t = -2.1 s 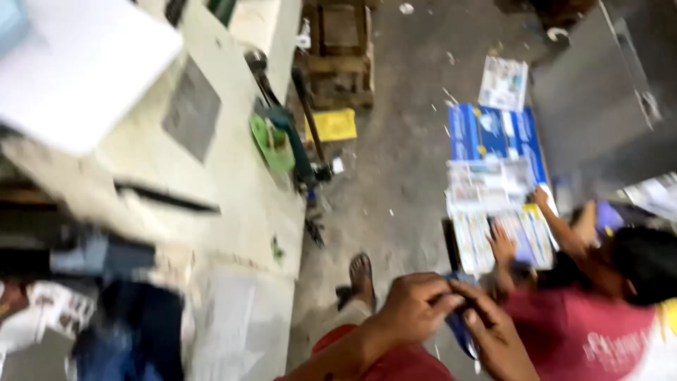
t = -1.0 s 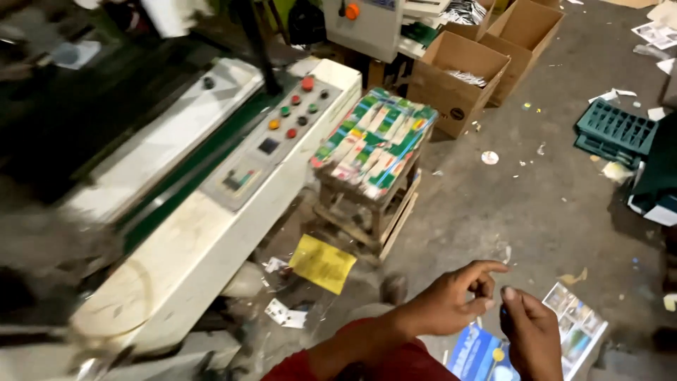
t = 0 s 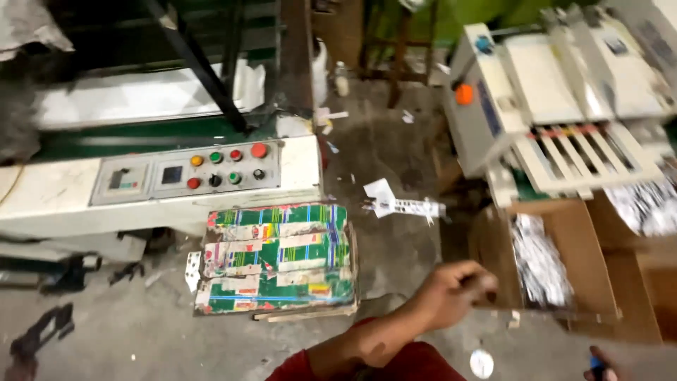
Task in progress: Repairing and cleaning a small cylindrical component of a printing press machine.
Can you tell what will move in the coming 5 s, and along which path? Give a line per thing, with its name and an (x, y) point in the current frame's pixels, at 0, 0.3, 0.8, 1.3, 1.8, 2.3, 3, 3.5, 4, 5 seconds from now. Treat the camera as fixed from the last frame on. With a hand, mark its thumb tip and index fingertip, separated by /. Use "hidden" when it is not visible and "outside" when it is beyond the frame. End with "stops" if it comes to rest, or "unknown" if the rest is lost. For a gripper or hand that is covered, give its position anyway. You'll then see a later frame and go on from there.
green cylindrical roller with metal collar: hidden hidden (292, 21) (292, 21) (292, 21) (295, 20) outside outside outside (303, 6)
black utility knife with blue tip: (597, 365) (518, 221) (437, 105) (389, 5) outside outside outside outside outside outside
left hand: (492, 284)/(491, 290) (465, 150)/(462, 169) (377, 59)/(381, 76) outside (298, 13)/(288, 12) (297, 13)/(293, 17) outside outside outside (304, 2)/(298, 5)
right hand: (611, 362)/(596, 340) (528, 217)/(523, 222) (441, 100)/(434, 106) (390, 1)/(389, 7) outside outside outside outside outside outside

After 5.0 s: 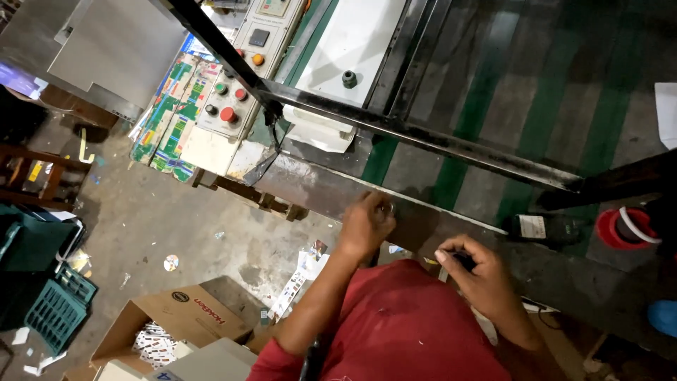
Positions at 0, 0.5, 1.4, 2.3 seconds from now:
black utility knife with blue tip: (461, 259) (469, 274) (290, 256) (494, 301)
left hand: (389, 213)/(387, 202) (399, 216)/(396, 208) (341, 70)/(343, 63) (346, 70)/(344, 71)
right hand: (440, 255)/(440, 252) (449, 267)/(448, 268) (325, 264)/(277, 238) (493, 295)/(494, 299)

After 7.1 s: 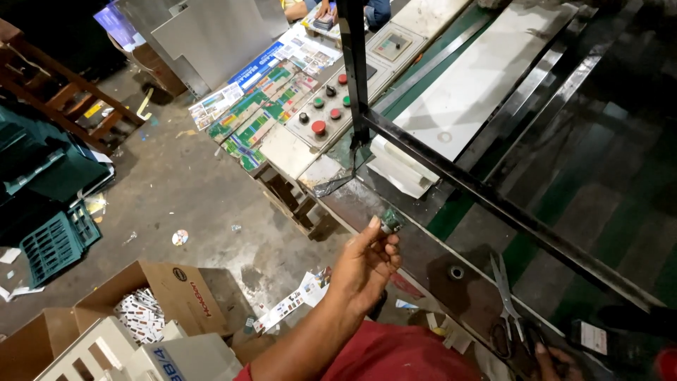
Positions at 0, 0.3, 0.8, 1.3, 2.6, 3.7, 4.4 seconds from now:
green cylindrical roller with metal collar: (456, 273) (456, 273) (456, 273) (456, 273) (456, 271) (468, 291) (463, 285)
dark green worn cylindrical roller: (390, 221) (389, 219) (386, 210) (426, 129) (437, 128) stops
black utility knife with blue tip: (535, 337) (538, 343) (552, 357) (549, 362) (461, 283) (517, 329) (508, 321)
left hand: (372, 222)/(384, 229) (371, 220)/(380, 233) (376, 214)/(376, 211) (420, 132)/(405, 104) (438, 121)/(442, 91) (461, 303)/(468, 275) (456, 299)/(461, 271)
right hand: (545, 343)/(553, 355) (544, 350)/(549, 362) (540, 347)/(546, 347) (539, 350)/(549, 351) (448, 277)/(465, 254) (474, 308)/(490, 283) (468, 301)/(481, 277)

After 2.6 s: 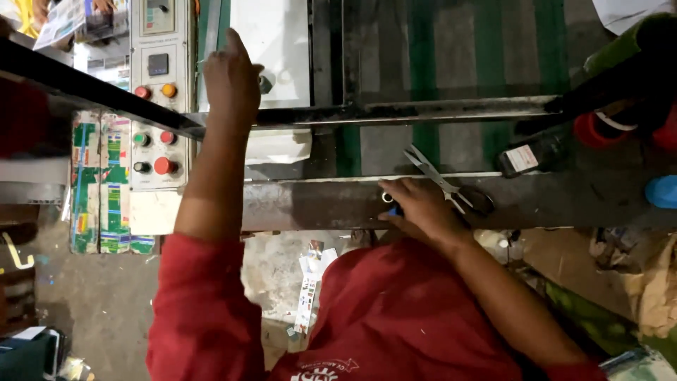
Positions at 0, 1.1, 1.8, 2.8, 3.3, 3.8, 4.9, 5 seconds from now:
green cylindrical roller with metal collar: (388, 198) (401, 227) (394, 224) (389, 235) (388, 233) (388, 230) (381, 234) (380, 235)
black utility knife with blue tip: (397, 211) (455, 243) (444, 240) (432, 261) (428, 261) (426, 260) (425, 254) (423, 255)
left hand: (259, 72)/(232, 39) (400, 251)/(388, 219) (394, 247)/(381, 218) (374, 252)/(388, 221) (372, 249)/(389, 225) (374, 244)/(394, 230) (378, 254)/(368, 222) (376, 254)/(366, 222)
right hand: (383, 214)/(382, 181) (411, 249)/(407, 221) (403, 245)/(397, 219) (390, 257)/(386, 232) (387, 257)/(383, 232) (387, 255)/(383, 230) (385, 255)/(382, 236) (383, 256)/(380, 237)

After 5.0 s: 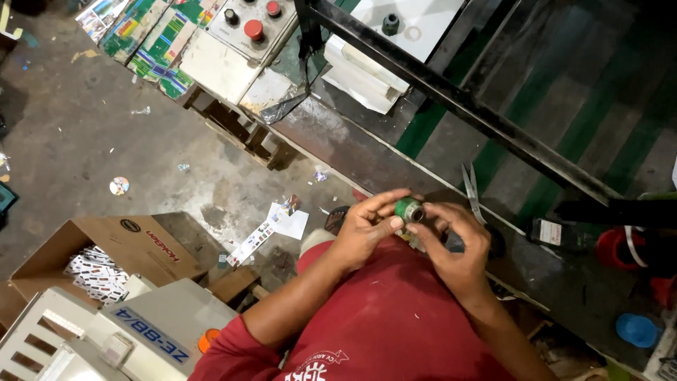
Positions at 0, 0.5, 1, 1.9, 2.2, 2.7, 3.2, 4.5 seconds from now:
green cylindrical roller with metal collar: (409, 211) (408, 211) (409, 209) (411, 211) (412, 212) (433, 227) (382, 259) (137, 112)
black utility knife with blue tip: (453, 242) (451, 243) (450, 246) (451, 248) (451, 249) (472, 270) (446, 254) hidden
left hand: (402, 222)/(409, 192) (398, 217)/(410, 197) (391, 212)/(412, 213) (396, 215)/(415, 217) (396, 214)/(417, 219) (416, 228)/(439, 230) (381, 269)/(378, 244) (108, 108)/(140, 96)
right hand: (414, 225)/(425, 207) (411, 224)/(423, 208) (409, 227)/(421, 208) (411, 227)/(425, 208) (411, 228)/(426, 210) (429, 244)/(449, 227) (438, 276)/(444, 249) (439, 198)/(443, 200)

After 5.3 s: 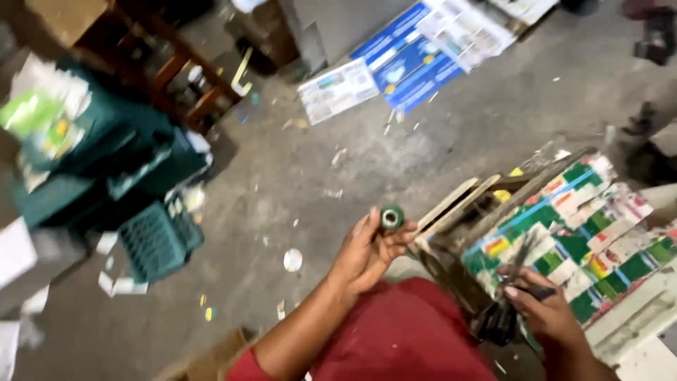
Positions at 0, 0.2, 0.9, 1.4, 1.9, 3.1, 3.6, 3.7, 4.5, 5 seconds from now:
green cylindrical roller with metal collar: (391, 218) (374, 168) (485, 9) outside outside outside outside outside outside hidden
black utility knife with blue tip: (535, 291) (492, 240) (580, 41) outside outside outside outside outside outside outside
black-handled scissors: (508, 291) (470, 244) (570, 30) outside outside outside outside outside outside outside
left hand: (371, 215)/(394, 219) (368, 172)/(374, 156) outside/(489, 5) outside outside outside outside outside outside outside
right hand: (508, 293)/(502, 278) (471, 240)/(466, 227) (565, 32)/(574, 29) outside outside outside outside outside outside outside

